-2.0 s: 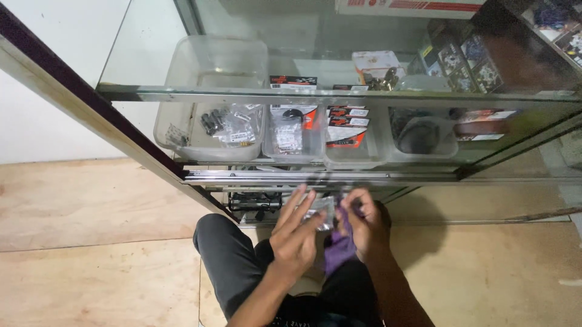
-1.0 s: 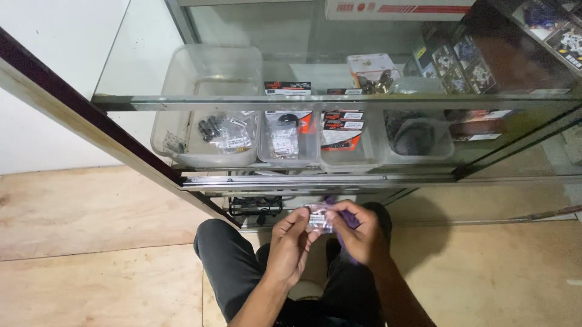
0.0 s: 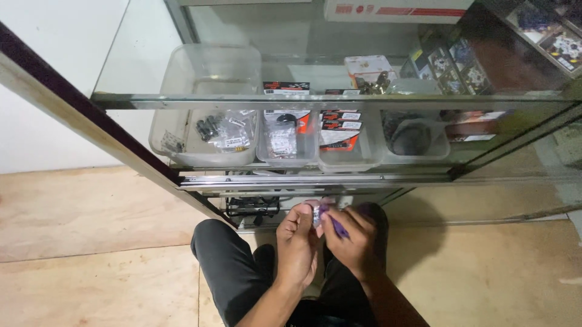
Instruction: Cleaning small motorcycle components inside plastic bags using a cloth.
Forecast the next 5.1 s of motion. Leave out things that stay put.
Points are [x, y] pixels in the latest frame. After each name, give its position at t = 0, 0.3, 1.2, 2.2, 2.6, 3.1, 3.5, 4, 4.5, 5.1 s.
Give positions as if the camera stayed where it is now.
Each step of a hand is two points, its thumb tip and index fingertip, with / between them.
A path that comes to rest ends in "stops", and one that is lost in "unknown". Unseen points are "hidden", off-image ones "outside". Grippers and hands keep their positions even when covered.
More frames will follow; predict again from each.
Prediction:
purple cloth: [335, 222] [360, 200] [330, 219] [330, 217] [354, 200] [348, 220] [340, 226] [335, 215] [325, 206] [331, 214]
small clear bag of metal parts: [316, 214] [318, 215] [318, 226] [315, 225] [327, 219] [323, 220] [318, 214] [316, 213] [316, 218] [316, 221]
left hand: [304, 210]/[317, 208] [304, 213]/[315, 204] [311, 219]/[326, 217] [327, 231]/[332, 214] [322, 226]/[316, 195] [316, 217]/[309, 186] [313, 213]/[323, 200] [317, 215]/[327, 203] [321, 219]/[331, 207] [321, 222]/[331, 209]
right hand: [325, 215]/[326, 210] [348, 194]/[349, 188] [322, 211]/[320, 202] [319, 210]/[320, 202] [356, 195]/[361, 188] [332, 220]/[331, 221] [326, 219]/[324, 215] [326, 209]/[328, 202] [321, 210]/[322, 199] [319, 207]/[319, 197]

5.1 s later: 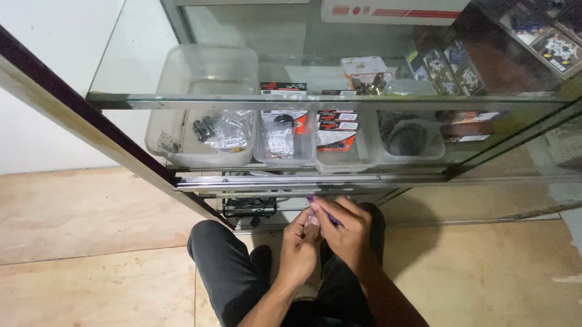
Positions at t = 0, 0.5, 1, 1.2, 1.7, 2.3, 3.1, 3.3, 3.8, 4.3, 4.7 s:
purple cloth: [327, 213] [333, 214] [342, 213] [342, 209] [334, 252] [344, 231] [364, 239] [370, 240] [367, 238] stops
small clear bag of metal parts: [313, 221] [313, 218] [313, 216] [317, 221] [321, 215] [319, 238] hidden hidden hidden hidden hidden
left hand: [318, 222]/[328, 209] [312, 217]/[322, 205] [307, 216]/[314, 201] [315, 225]/[323, 210] [313, 221]/[320, 204] [318, 245]/[325, 236] [284, 146]/[290, 144] [284, 143]/[298, 141] [286, 143]/[294, 140] [301, 129]/[307, 116] [295, 137]/[298, 131]
right hand: [316, 207]/[316, 197] [321, 206]/[322, 197] [329, 204]/[329, 199] [333, 199]/[334, 198] [327, 232]/[319, 216] [332, 239]/[332, 237] [348, 247]/[347, 240] [355, 249]/[352, 242] [353, 247]/[350, 241] [351, 249]/[349, 244] [350, 251]/[348, 245]

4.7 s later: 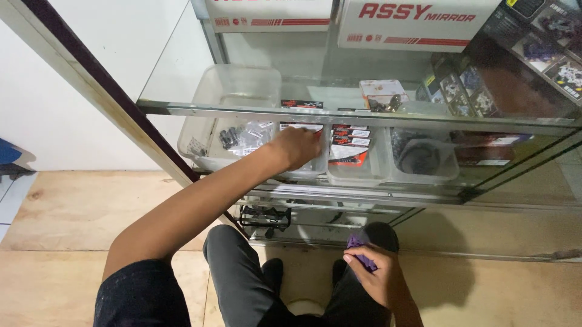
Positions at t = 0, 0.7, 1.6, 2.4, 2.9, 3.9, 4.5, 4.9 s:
purple cloth: [361, 253] [364, 255] [355, 258] [352, 259] [349, 257] [313, 229] [347, 214] [308, 216]
small clear bag of metal parts: [259, 132] [259, 132] hidden hidden hidden [291, 205] [301, 211] [299, 211]
left hand: [302, 151]/[306, 146] [309, 145]/[314, 134] [272, 144]/[283, 134] [240, 123]/[248, 113] [259, 109]/[252, 112] [292, 203]/[295, 203] [283, 203]/[305, 199] [282, 204]/[304, 200]
right hand: [346, 262]/[345, 256] [347, 263]/[346, 257] [341, 268]/[342, 263] [338, 267]/[337, 263] [336, 266]/[336, 262] [304, 234]/[303, 216] [340, 204]/[347, 204] [310, 229]/[304, 217]

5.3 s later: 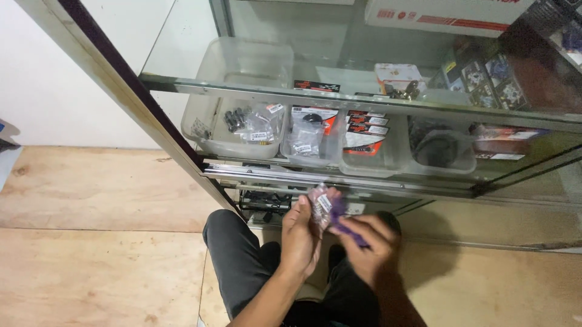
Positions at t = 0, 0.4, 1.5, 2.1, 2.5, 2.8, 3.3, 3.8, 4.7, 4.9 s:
purple cloth: [346, 223] [349, 214] [358, 220] [360, 239] [347, 234] [353, 232] [342, 219] [342, 218] [334, 229] [345, 224]
small clear bag of metal parts: [323, 204] [323, 208] [330, 222] [321, 214] [331, 224] [338, 229] [326, 217] [326, 220] [327, 207] [330, 216]
left hand: [301, 199]/[325, 193] [301, 200]/[324, 195] [312, 213]/[332, 207] [311, 219]/[321, 200] [329, 225]/[342, 214] [326, 220]/[345, 214] [311, 209]/[332, 201] [334, 221]/[340, 206] [317, 209]/[338, 203] [318, 211]/[335, 203]
right hand: [339, 227]/[343, 216] [346, 203]/[353, 201] [350, 212]/[356, 210] [339, 234]/[343, 232] [337, 226]/[350, 227] [347, 211]/[356, 215] [337, 219]/[336, 213] [338, 218]/[340, 204] [330, 221]/[333, 209] [341, 205]/[349, 196]

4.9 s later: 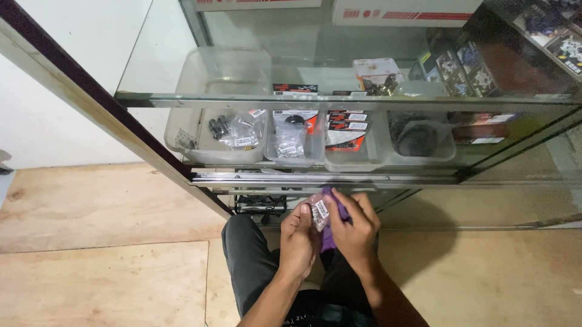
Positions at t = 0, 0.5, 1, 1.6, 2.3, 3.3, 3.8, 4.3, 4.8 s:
purple cloth: [333, 218] [339, 219] [363, 201] [318, 221] [330, 214] [347, 219] [336, 214] [344, 209] [354, 204]
small clear bag of metal parts: [318, 212] [314, 206] [318, 210] [320, 230] [330, 229] [329, 205] [317, 208] [322, 212] [328, 215]
left hand: [306, 207]/[322, 199] [294, 203]/[314, 191] [301, 201]/[321, 195] [324, 236]/[336, 206] [332, 235]/[338, 221] [329, 220]/[325, 197] [314, 206]/[325, 193] [315, 207]/[329, 197] [319, 210]/[336, 205]
right hand: [328, 200]/[335, 190] [340, 201]/[346, 192] [355, 197]/[364, 185] [330, 223]/[319, 217] [331, 212]/[328, 206] [345, 205]/[352, 200] [328, 212]/[334, 203] [335, 207]/[341, 202] [346, 197]/[353, 190]

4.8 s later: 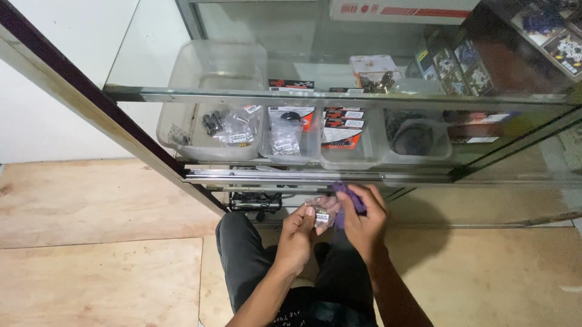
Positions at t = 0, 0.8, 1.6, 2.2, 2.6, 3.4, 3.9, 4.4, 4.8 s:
purple cloth: [348, 202] [309, 219] [313, 218] [325, 215] [317, 221] [339, 218] [337, 224] [314, 220] [330, 225]
small clear bag of metal parts: [322, 213] [313, 214] [315, 224] [325, 238] [323, 232] [319, 220] [320, 218] [316, 212] [317, 214]
left hand: [313, 208]/[330, 203] [317, 233]/[325, 214] [321, 234]/[330, 218] [329, 246]/[338, 232] [330, 237]/[339, 223] [325, 231]/[331, 218] [327, 230]/[331, 206] [322, 236]/[330, 205] [319, 230]/[322, 201]
right hand: [340, 195]/[347, 188] [322, 220]/[314, 215] [318, 220]/[316, 210] [323, 215]/[318, 210] [321, 218]/[317, 217] [330, 205]/[334, 197] [336, 204]/[341, 201] [325, 228]/[315, 216] [345, 230]/[334, 221]

